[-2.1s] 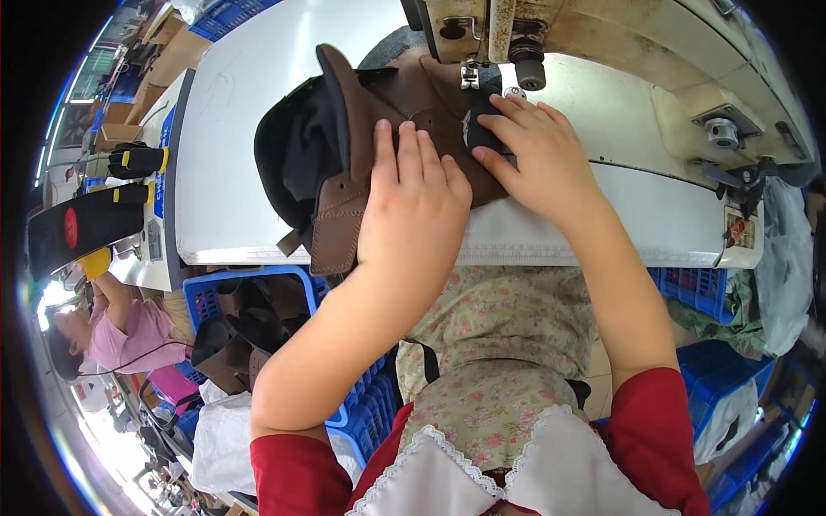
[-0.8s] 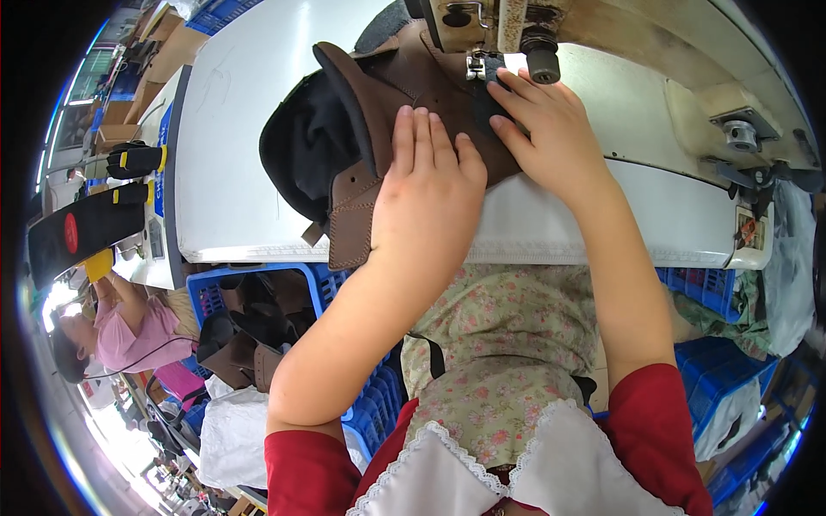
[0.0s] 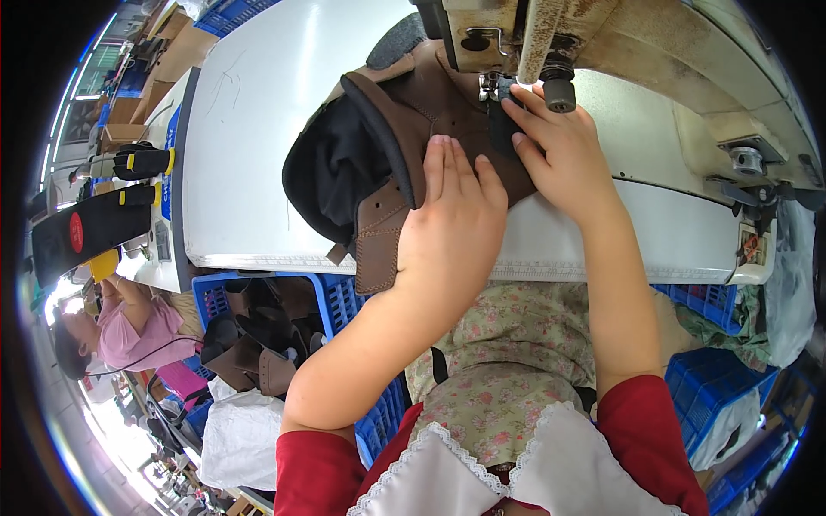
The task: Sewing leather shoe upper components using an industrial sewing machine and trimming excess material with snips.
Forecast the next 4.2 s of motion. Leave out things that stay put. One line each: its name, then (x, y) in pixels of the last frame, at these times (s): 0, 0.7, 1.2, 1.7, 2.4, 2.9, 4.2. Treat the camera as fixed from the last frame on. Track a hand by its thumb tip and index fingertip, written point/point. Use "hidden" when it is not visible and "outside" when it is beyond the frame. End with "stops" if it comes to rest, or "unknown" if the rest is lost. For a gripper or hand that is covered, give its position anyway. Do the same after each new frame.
brown leather shoe upper: (407, 142) (409, 140) (410, 140) (406, 139) (406, 125) (404, 125) (411, 162)
left hand: (471, 201)/(471, 163) (475, 200)/(477, 161) (479, 200)/(478, 161) (471, 199)/(477, 159) (448, 204)/(477, 163) (452, 205)/(479, 164) (456, 117)/(454, 86)
right hand: (520, 135)/(510, 108) (526, 131)/(514, 106) (526, 131)/(514, 109) (525, 136)/(512, 121) (520, 138)/(511, 123) (510, 152)/(501, 129) (495, 174)/(498, 132)

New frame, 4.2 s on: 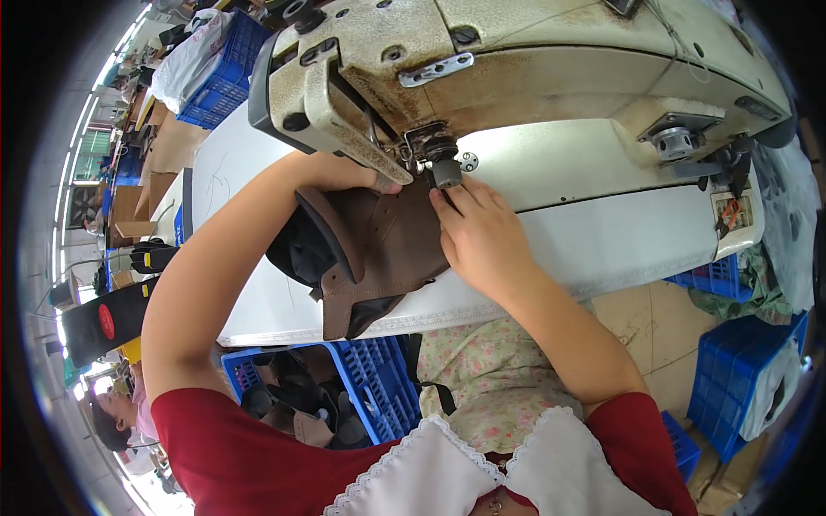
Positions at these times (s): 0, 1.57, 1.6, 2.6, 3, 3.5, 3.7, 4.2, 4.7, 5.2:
brown leather shoe upper: (374, 239) (401, 229) (402, 228) (370, 211) (364, 203) (356, 203) (356, 202) (360, 203) (358, 200) (356, 189)
left hand: (400, 192)/(398, 160) (409, 171)/(394, 130) (408, 166)/(390, 126) (442, 242)/(441, 195) (424, 238)/(433, 197) (409, 248)/(426, 201) (408, 248)/(425, 201) (427, 236)/(429, 203) (431, 239)/(439, 204) (425, 228)/(436, 192)
right hand: (447, 230)/(441, 193) (460, 189)/(449, 171) (458, 188)/(448, 170) (467, 172)/(445, 163) (473, 175)/(453, 169) (475, 173)/(453, 169) (475, 173)/(454, 170) (475, 177)/(452, 172) (479, 175)/(453, 171) (480, 167)/(446, 162)

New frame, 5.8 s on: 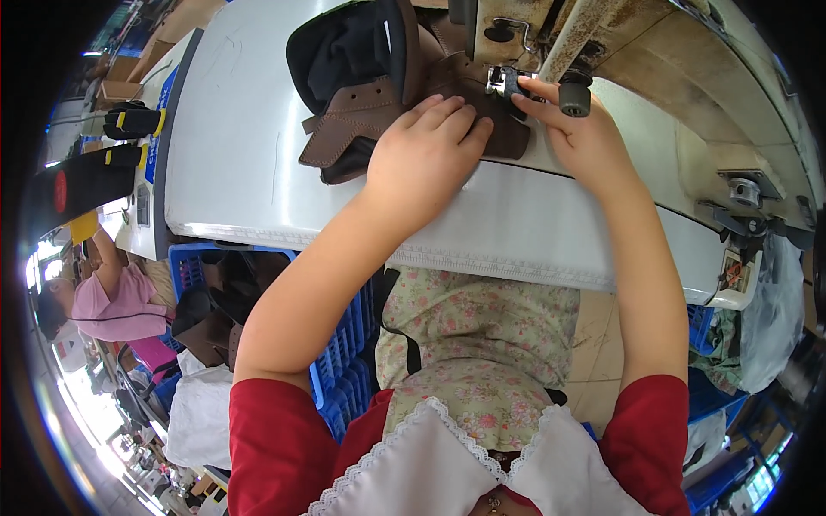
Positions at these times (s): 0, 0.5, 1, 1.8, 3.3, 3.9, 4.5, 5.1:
brown leather shoe upper: (407, 75) (410, 57) (409, 45) (408, 49) (418, 20) (407, 18) (409, 14) (377, 12)
gray sewing machine handwheel: hidden hidden hidden hidden (807, 238) (807, 238) (807, 238) (805, 216)
left hand: (463, 149)/(489, 120) (437, 127)/(482, 102) (435, 108)/(473, 93) (478, 127)/(479, 105) (457, 107)/(473, 87) (457, 106)/(469, 89) (460, 105)/(473, 87) (441, 83)/(463, 68)
right hand: (553, 117)/(516, 98) (546, 115)/(518, 96) (540, 119)/(511, 96) (546, 113)/(512, 94) (540, 108)/(509, 82) (536, 111)/(508, 90) (535, 111)/(523, 100) (817, 247)/(813, 230)

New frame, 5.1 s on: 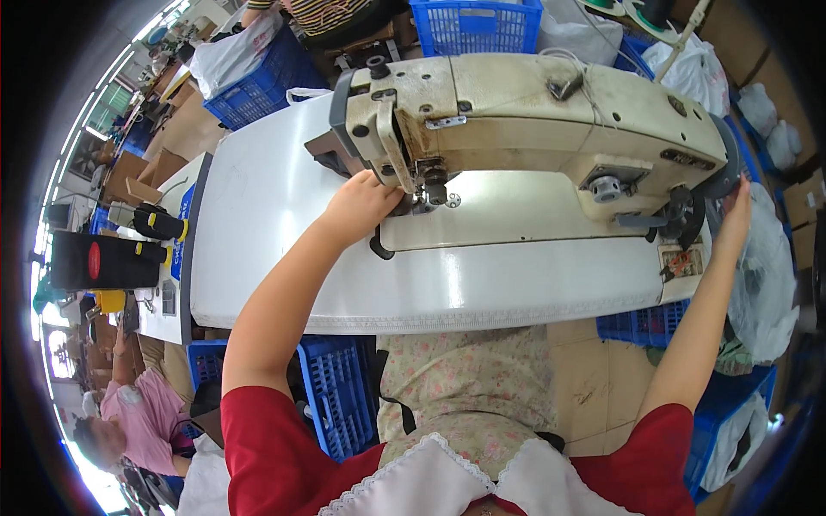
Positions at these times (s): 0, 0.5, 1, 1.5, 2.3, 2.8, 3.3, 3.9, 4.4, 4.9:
brown leather shoe upper: (338, 155) (344, 151) (336, 152) (347, 151) (333, 189) (335, 186) (311, 188) (286, 206) (283, 207) (276, 240)
orange-handled thread snips: (678, 263) (678, 263) (678, 263) (678, 263) (625, 281) (380, 215) (440, 237) (370, 229) (366, 225) (354, 220)
left hand: (389, 201)/(402, 187) (391, 203)/(403, 188) (387, 205)/(399, 190) (390, 204)/(405, 189) (390, 223)/(388, 205) (416, 219)/(414, 201) (374, 223)/(374, 205) (330, 260)/(338, 224) (324, 265)/(330, 227) (314, 305)/(317, 268)
right hand: (748, 180)/(742, 170) (736, 195)/(728, 184) (726, 190)/(723, 185) (738, 183)/(734, 185) (630, 266)/(622, 263) (351, 210)/(414, 149) (421, 233)/(426, 209) (386, 238)/(376, 216) (380, 236)/(371, 217) (346, 234)/(358, 217)

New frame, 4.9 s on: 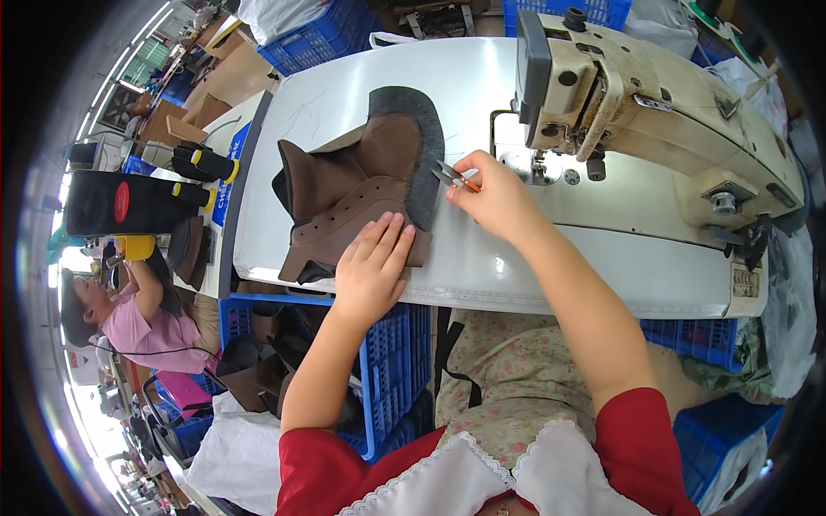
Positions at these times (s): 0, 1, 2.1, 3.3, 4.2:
brown leather shoe upper: (361, 187) (343, 193) (313, 178) (299, 377) (299, 377)
orange-handled thread snips: (457, 178) (464, 169) (415, 182) (470, 164) (496, 108)
brown leather shoe upper: hidden hidden hidden (456, 501) (460, 467)
left hand: (396, 268)/(410, 226) (364, 274)/(376, 235) (289, 267)/(277, 227) (388, 393)/(376, 379) (480, 460)/(484, 458)
right hand: (449, 192)/(461, 175) (453, 185)/(460, 165) (405, 198)/(407, 176) (460, 147)/(456, 128) (490, 103)/(476, 92)

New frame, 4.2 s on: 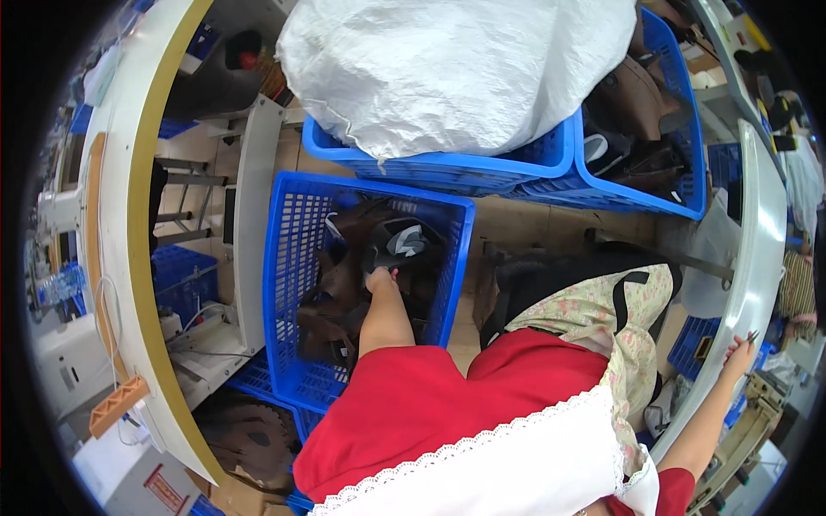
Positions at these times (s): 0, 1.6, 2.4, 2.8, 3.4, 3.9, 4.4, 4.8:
orange-handled thread snips: (743, 344) (627, 495) (629, 503) stops
brown leather shoe upper: (394, 245) (779, 383) (746, 406) (729, 420) (733, 416) (733, 417) (734, 416) (743, 413)
left hand: (383, 262)/(383, 265) (802, 327)/(811, 305) (683, 441)/(690, 441) (714, 368)/(718, 377) (734, 297)/(746, 297) (735, 270)/(749, 258) (714, 350)/(715, 339) (715, 373)/(717, 338)
right hand: (745, 340)/(748, 331) (621, 484)/(633, 483) (688, 416)/(695, 402) (666, 416)/(678, 402) (669, 415)/(680, 399) (671, 413)/(684, 400) (675, 414)/(687, 401) (693, 417)/(705, 404)

